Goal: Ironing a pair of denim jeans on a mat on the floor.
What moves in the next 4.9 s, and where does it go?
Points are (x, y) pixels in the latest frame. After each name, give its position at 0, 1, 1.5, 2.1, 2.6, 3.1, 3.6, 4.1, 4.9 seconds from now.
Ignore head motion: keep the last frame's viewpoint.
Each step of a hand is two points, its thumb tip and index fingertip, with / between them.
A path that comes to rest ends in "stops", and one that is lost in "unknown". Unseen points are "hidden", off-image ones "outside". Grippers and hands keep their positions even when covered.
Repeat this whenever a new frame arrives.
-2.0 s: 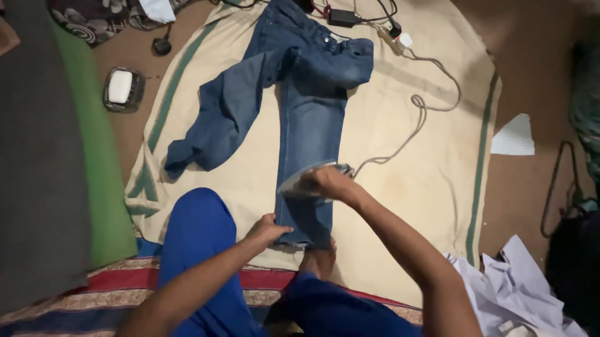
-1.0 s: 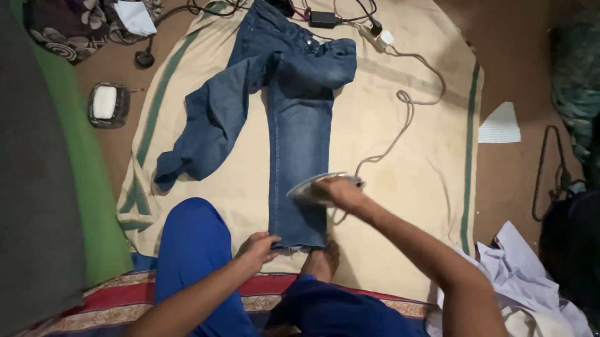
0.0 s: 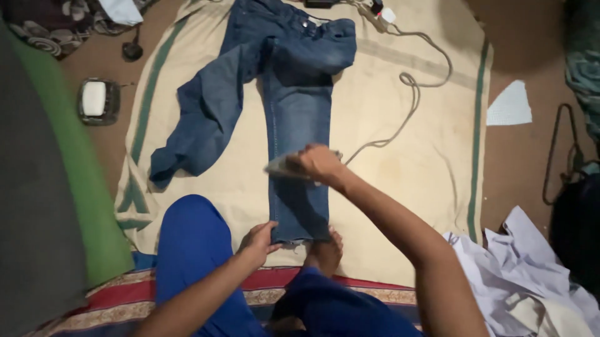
corded clothes iron: (300, 166) (327, 169) (398, 143) (415, 130) (413, 162) (418, 168) (418, 168) (418, 168) (423, 166)
blue denim jeans: (274, 94) (281, 95) (283, 96) (284, 97) (283, 95) (288, 100) (285, 95) (289, 86) (289, 86)
left hand: (276, 222)/(276, 222) (267, 152)/(265, 153) (279, 147)/(271, 149) (281, 149)/(277, 151) (280, 149)/(272, 147) (284, 141)/(277, 144) (283, 110)/(281, 112) (276, 128)/(273, 128) (302, 181)/(313, 179)
right hand: (301, 165)/(290, 158) (324, 170)/(317, 158) (404, 137)/(412, 126) (419, 143)/(436, 137) (409, 173)/(426, 169) (344, 177)/(346, 171) (342, 120)/(342, 121) (371, 170)/(366, 170) (423, 183)/(432, 181)

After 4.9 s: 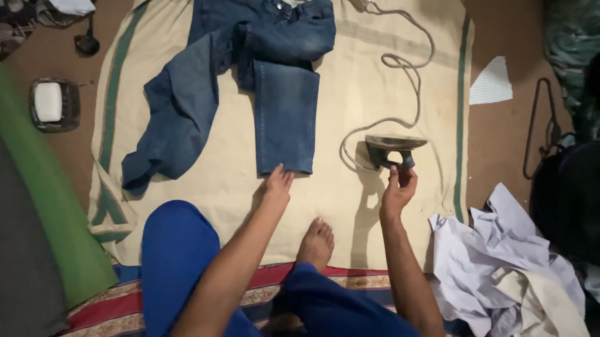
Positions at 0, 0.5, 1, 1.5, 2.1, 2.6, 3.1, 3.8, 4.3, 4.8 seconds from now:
corded clothes iron: (394, 151) (393, 151) (393, 150) (388, 137) (306, 137) (307, 163) (291, 131) (280, 113) (288, 130) (285, 142)
blue denim jeans: (251, 70) (251, 70) (251, 70) (251, 70) (241, 74) (238, 76) (240, 75) (239, 69) (236, 65) (233, 62)
left hand: (274, 171)/(285, 167) (284, 168)/(286, 170) (282, 163)/(281, 166) (270, 173)/(274, 171) (254, 171)/(249, 174) (248, 173)/(245, 174) (248, 173)/(241, 176) (248, 176)/(242, 176) (249, 171)/(243, 172) (240, 110)/(236, 103)
right hand: (394, 168)/(403, 166) (393, 166)/(403, 165) (392, 165)/(403, 163) (397, 153)/(407, 140) (312, 139)/(299, 127) (304, 168)/(296, 153) (282, 134)/(282, 118) (270, 118)/(266, 99) (281, 137)/(277, 118) (270, 143)/(274, 131)

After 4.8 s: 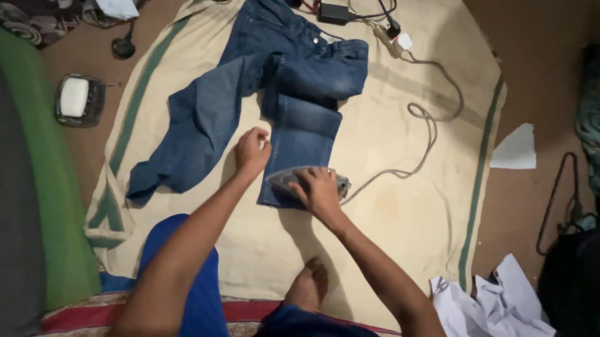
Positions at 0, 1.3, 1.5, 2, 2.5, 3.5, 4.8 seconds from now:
corded clothes iron: (307, 183) (298, 161) (298, 193) (294, 204) (292, 212) (379, 221) (322, 188)
blue denim jeans: (272, 97) (272, 97) (272, 97) (272, 97) (272, 97) (279, 92) (283, 122)
left hand: (265, 140)/(263, 134) (255, 197)/(256, 196) (256, 208)/(261, 210) (236, 209)/(237, 206) (234, 208)/(237, 205) (285, 182)/(274, 190) (276, 154)/(248, 140)
right hand: (292, 184)/(298, 171) (278, 161)/(283, 151) (281, 193)/(287, 181) (278, 207)/(283, 194) (277, 217)/(284, 202) (393, 213)/(394, 206) (323, 158)/(329, 158)

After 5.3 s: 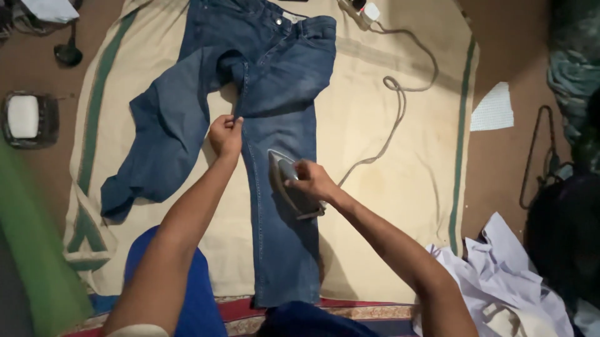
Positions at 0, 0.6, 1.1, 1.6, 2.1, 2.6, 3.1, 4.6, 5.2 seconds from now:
corded clothes iron: (294, 184) (281, 177) (282, 173) (296, 172) (308, 146) (285, 162) (271, 149) (307, 181) (304, 159)
left hand: (241, 120)/(233, 119) (245, 122)/(238, 119) (245, 120)/(237, 117) (299, 109)/(309, 104) (268, 115)/(281, 100) (237, 113)/(230, 113) (237, 114)/(230, 115) (246, 154)/(240, 155) (251, 141)/(237, 138)
right hand: (287, 181)/(294, 164) (271, 169)/(275, 156) (275, 162)/(282, 152) (288, 166)/(300, 156) (307, 134)/(314, 130) (279, 155)/(286, 145) (262, 139)/(270, 127) (302, 172)/(299, 162) (300, 146)/(307, 138)

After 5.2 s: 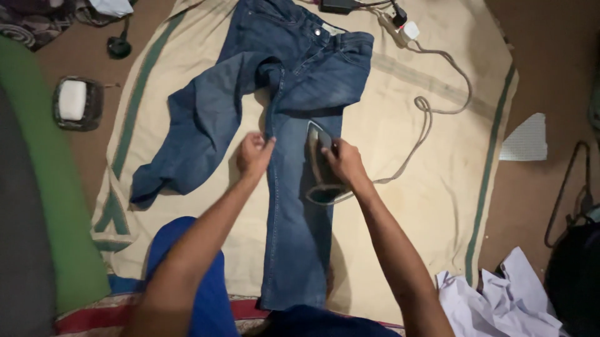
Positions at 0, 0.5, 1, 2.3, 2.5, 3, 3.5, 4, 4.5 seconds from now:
corded clothes iron: (324, 161) (300, 141) (328, 177) (416, 197) (435, 203) (419, 202) (301, 208) (296, 194) (307, 140)
blue denim jeans: (282, 114) (281, 112) (281, 115) (292, 140) (291, 132) (283, 138) (273, 137) (272, 133) (268, 131)
left hand: (273, 139)/(260, 134) (266, 115)/(261, 114) (270, 156)/(267, 158) (274, 286)/(285, 289) (261, 293)/(259, 288) (268, 194)/(247, 179) (247, 176)/(246, 176) (258, 138)/(247, 135) (253, 114)/(247, 115)
right hand: (322, 148)/(329, 141) (297, 131)/(306, 122) (334, 164)/(343, 158) (432, 193)/(437, 184) (452, 198)/(455, 191) (433, 198)/(436, 187) (293, 200)/(300, 186) (290, 187)/(291, 178) (303, 131)/(310, 126)

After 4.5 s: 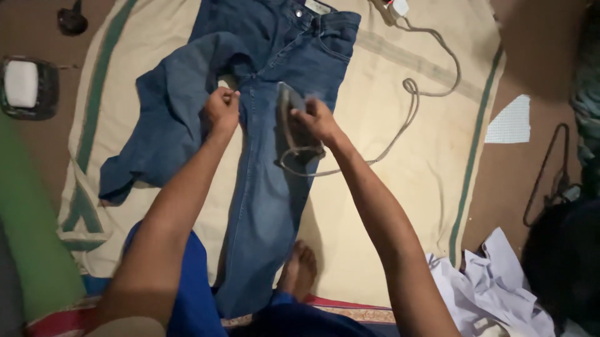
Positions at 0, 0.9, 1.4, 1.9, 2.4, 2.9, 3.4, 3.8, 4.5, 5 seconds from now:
corded clothes iron: (298, 122) (294, 144) (311, 109) (330, 100) (324, 121) (319, 129) (307, 121) (305, 113) (312, 79) (318, 81)
left hand: (239, 94)/(234, 95) (267, 106)/(247, 99) (253, 79)/(247, 85) (250, 81)/(246, 84) (250, 82)/(249, 83) (249, 80)/(247, 82) (250, 80)/(246, 87) (295, 54)/(292, 46) (298, 31)/(291, 34) (297, 31)/(291, 33)
right hand: (294, 113)/(301, 107) (291, 132)/(294, 129) (317, 90)/(323, 91) (339, 80)/(338, 87) (333, 103)/(332, 111) (331, 111)/(330, 116) (310, 104)/(312, 103) (302, 93)/(305, 96) (311, 60)/(315, 61) (322, 65)/(330, 65)

